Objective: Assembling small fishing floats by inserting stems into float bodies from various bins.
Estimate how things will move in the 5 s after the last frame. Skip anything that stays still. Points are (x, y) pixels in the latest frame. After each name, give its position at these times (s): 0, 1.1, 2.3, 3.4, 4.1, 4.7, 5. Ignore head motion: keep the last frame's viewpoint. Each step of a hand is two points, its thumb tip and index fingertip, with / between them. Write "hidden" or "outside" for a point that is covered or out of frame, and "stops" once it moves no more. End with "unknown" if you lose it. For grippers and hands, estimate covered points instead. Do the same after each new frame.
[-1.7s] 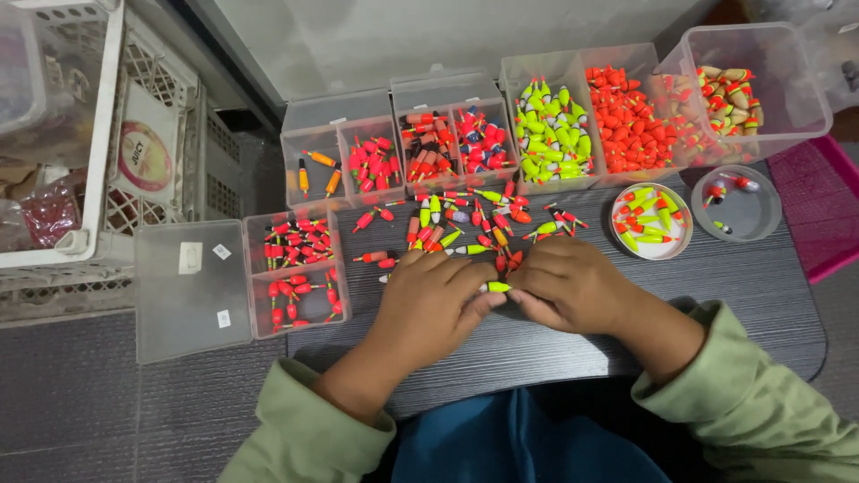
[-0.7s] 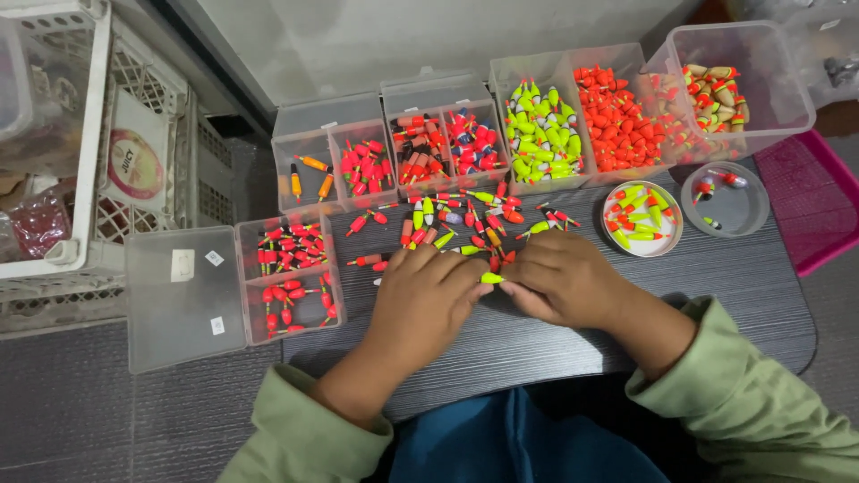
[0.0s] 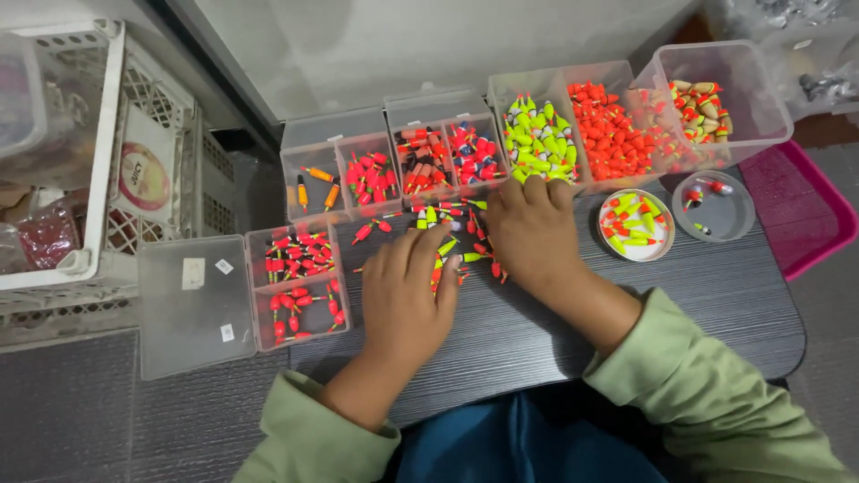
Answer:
left hand: (457, 259)/(451, 223) (448, 260)/(445, 251) (445, 258)/(446, 247) (444, 259)/(445, 252) (446, 257)/(446, 249) (446, 266)/(446, 254) (441, 260)/(435, 222)
right hand: (485, 206)/(497, 204) (464, 253)/(459, 238) (467, 258)/(468, 235) (462, 266)/(465, 236) (465, 260)/(466, 240) (466, 267)/(471, 249) (522, 181)/(549, 177)

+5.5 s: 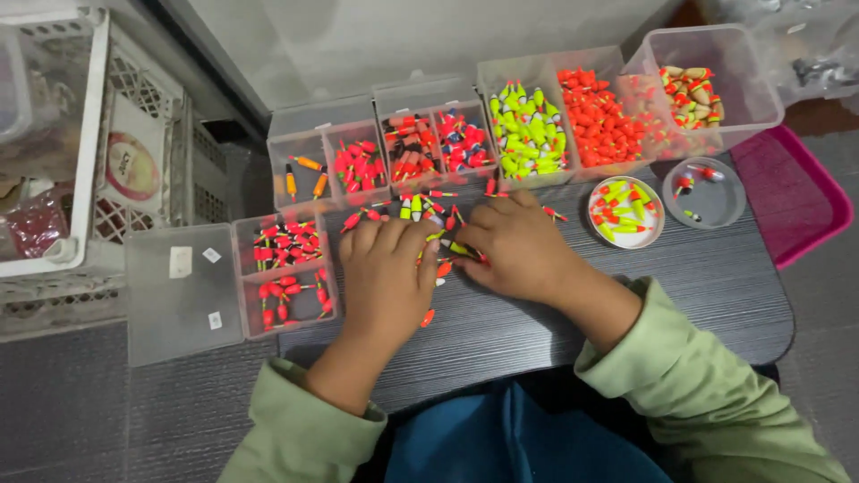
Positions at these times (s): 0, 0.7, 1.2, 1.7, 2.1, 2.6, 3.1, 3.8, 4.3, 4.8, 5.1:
yellow float with white tip: (458, 248) (442, 238) (445, 236) (443, 237) (447, 238) (450, 244) (448, 247) hidden hidden hidden hidden
left hand: (437, 244)/(437, 226) (444, 247)/(439, 227) (443, 244)/(439, 226) (446, 246)/(442, 223) (443, 244)/(443, 225) (443, 252)/(444, 234) (442, 251)/(442, 235) (390, 233)/(397, 207) (385, 244)/(393, 223) (408, 265)/(424, 245) (427, 288)/(441, 278)
right hand: (462, 263)/(465, 239) (460, 239)/(459, 236) (463, 240)/(461, 235) (462, 239)/(460, 234) (463, 239)/(457, 232) (462, 252)/(460, 238) (461, 256)/(459, 242) (489, 194)/(496, 168) (429, 290)/(424, 266) (396, 353)/(404, 319) (413, 322)/(425, 305)

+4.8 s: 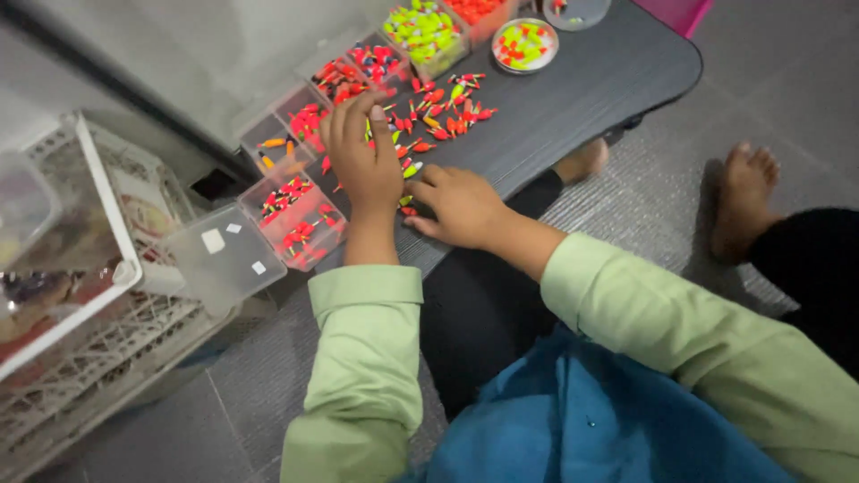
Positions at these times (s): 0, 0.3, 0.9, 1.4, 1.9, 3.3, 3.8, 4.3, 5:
left hand: (379, 110)/(384, 93) (397, 108)/(404, 99) (403, 119)/(400, 98) (405, 151)/(415, 166) (415, 158)/(415, 166) (423, 174)/(414, 166) (410, 156)/(415, 162) (415, 159)/(412, 155) (403, 153)/(405, 148)
right hand: (413, 219)/(406, 188) (417, 198)/(421, 183) (428, 171)/(428, 154) (428, 164)/(423, 160) (427, 161)/(425, 163) (423, 155)/(426, 165) (424, 155)/(429, 163) (423, 159)/(426, 164) (423, 153)/(429, 155)

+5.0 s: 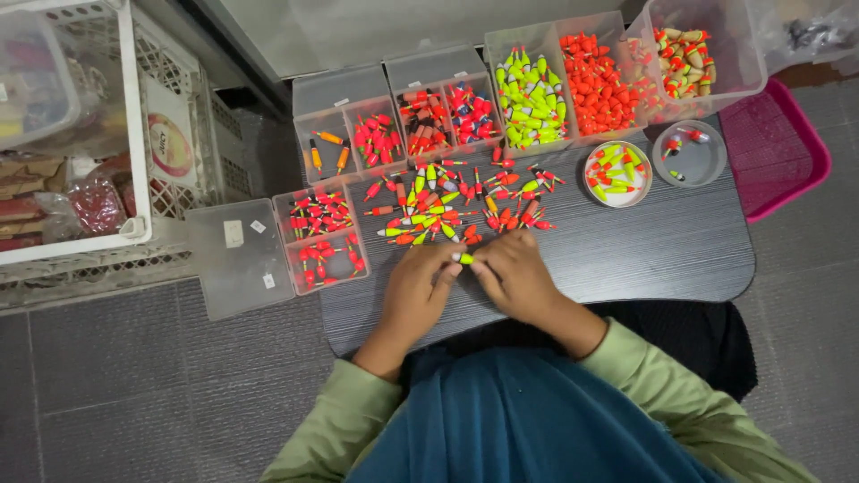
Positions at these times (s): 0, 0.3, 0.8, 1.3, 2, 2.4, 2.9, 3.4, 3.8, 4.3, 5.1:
yellow float with white tip: (448, 232) (448, 232) (449, 241) (460, 254) (464, 256) (464, 256) (464, 257) (465, 257) (466, 256) hidden hidden
yellow float with white tip: (530, 186) (530, 186) (530, 186) (530, 186) (530, 186) (530, 186) (530, 186) (530, 186) (530, 186) (534, 189) (465, 252)
left hand: (457, 263)/(461, 249) (437, 255)/(438, 241) (439, 250)/(434, 237) (449, 256)/(451, 257) (448, 255)/(452, 264) (448, 255)/(452, 263) (447, 254)/(452, 265) (447, 254)/(452, 264) (449, 253)/(454, 260) (457, 257)/(457, 249) (458, 256)/(458, 256)
right hand: (474, 260)/(478, 258) (522, 155)/(533, 137) (452, 247)/(453, 233) (457, 264)/(460, 245) (460, 271)/(464, 250) (459, 271)/(466, 249) (459, 272)/(467, 252) (460, 270)/(467, 254) (460, 264)/(468, 250) (541, 192)/(540, 181) (467, 259)/(460, 244)

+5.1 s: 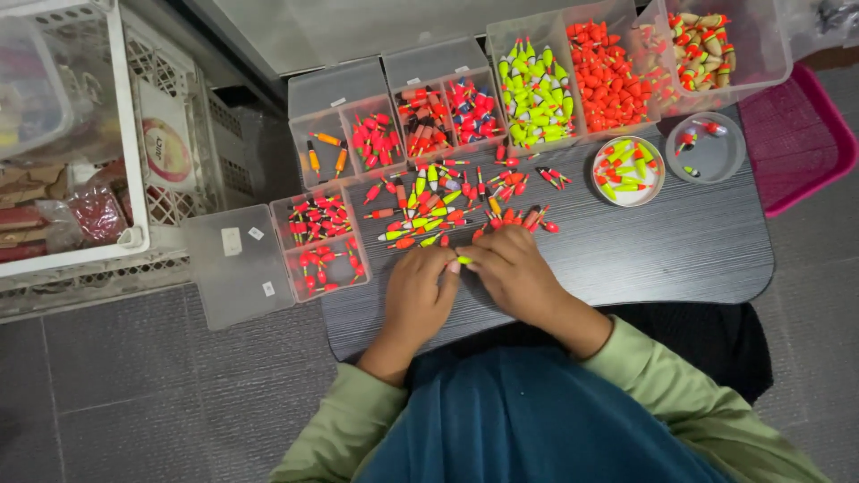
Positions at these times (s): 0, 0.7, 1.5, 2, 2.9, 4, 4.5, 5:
yellow float with white tip: (432, 176) (432, 176) (432, 176) (432, 176) (432, 176) (432, 176) (441, 217) (450, 260)
right hand: (467, 265)/(460, 249) (472, 271)/(475, 249) (469, 274)/(474, 256) (466, 280)/(472, 253) (466, 280)/(473, 259) (555, 135)/(571, 134) (434, 185)/(420, 179) (466, 263)/(464, 250)

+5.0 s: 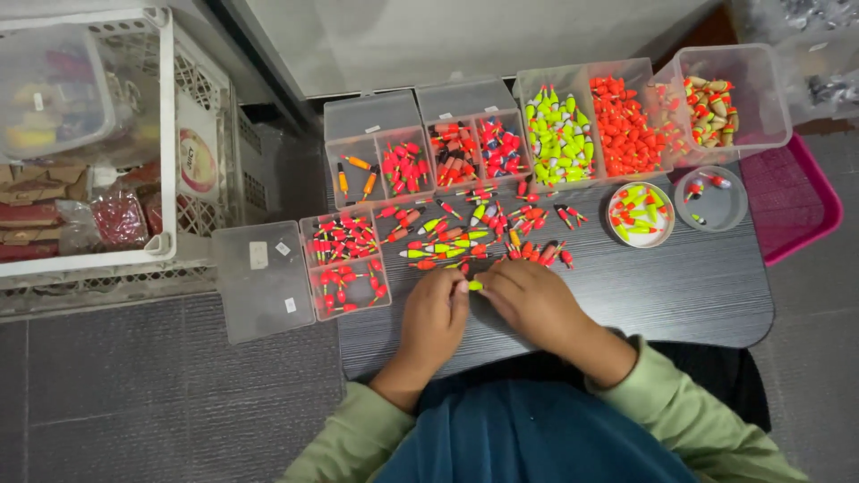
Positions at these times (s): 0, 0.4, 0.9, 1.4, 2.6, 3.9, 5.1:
yellow float with white tip: (474, 286) (489, 292) (490, 292) (491, 289) (490, 289) hidden hidden
yellow float with white tip: (446, 217) (446, 217) (446, 217) (446, 217) (446, 217) (446, 217) (489, 290)
left hand: (465, 283)/(465, 278) (473, 290)/(474, 292) (473, 289)/(475, 293) (472, 286)/(473, 290) (473, 283)/(474, 287) (472, 286)/(472, 281) (479, 292)/(480, 288)
right hand: (484, 290)/(482, 278) (491, 299)/(491, 281) (488, 301)/(493, 277) (488, 297)/(491, 278) (486, 298)/(492, 279) (548, 164)/(566, 147) (492, 292)/(485, 287)

